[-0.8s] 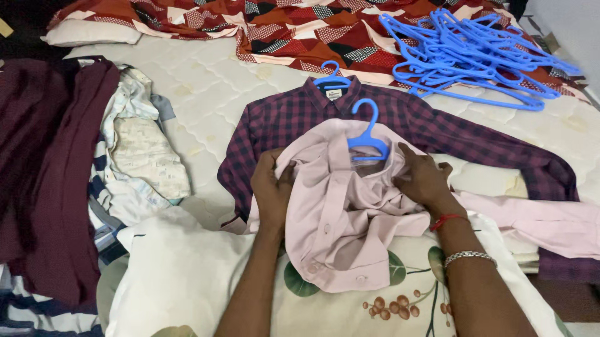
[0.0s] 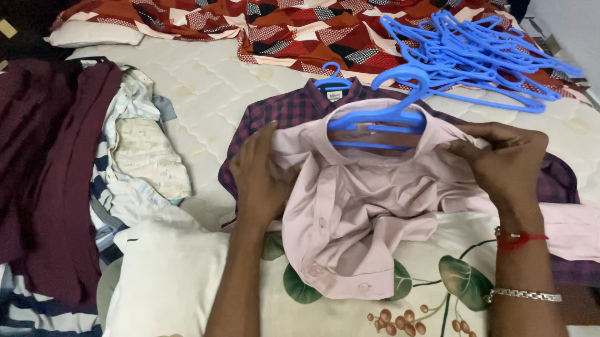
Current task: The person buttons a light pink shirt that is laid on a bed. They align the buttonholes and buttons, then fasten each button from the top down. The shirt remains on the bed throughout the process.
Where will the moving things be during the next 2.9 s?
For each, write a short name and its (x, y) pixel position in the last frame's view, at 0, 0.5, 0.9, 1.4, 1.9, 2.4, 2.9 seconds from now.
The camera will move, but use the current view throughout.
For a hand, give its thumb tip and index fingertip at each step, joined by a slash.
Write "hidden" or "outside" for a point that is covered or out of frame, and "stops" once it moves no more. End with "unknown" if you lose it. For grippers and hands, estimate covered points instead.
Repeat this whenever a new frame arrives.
light pink shirt: (366, 201) (365, 203) (359, 199) (360, 197) (358, 200) (358, 205) (353, 208)
blue plastic hanger: (386, 115) (394, 122) (366, 101) (371, 96) (357, 97) (377, 116) (356, 111)
left hand: (306, 164)/(274, 123) (266, 153)/(269, 142) (256, 144)/(246, 140) (255, 144)/(247, 140) (244, 149)/(234, 139) (259, 154)/(253, 149) (251, 149)/(239, 136)
right hand: (451, 144)/(458, 129) (450, 157)/(463, 150) (480, 152)/(483, 150) (525, 130)/(540, 119) (526, 152)/(525, 153) (478, 138)/(478, 131) (431, 159)/(439, 163)

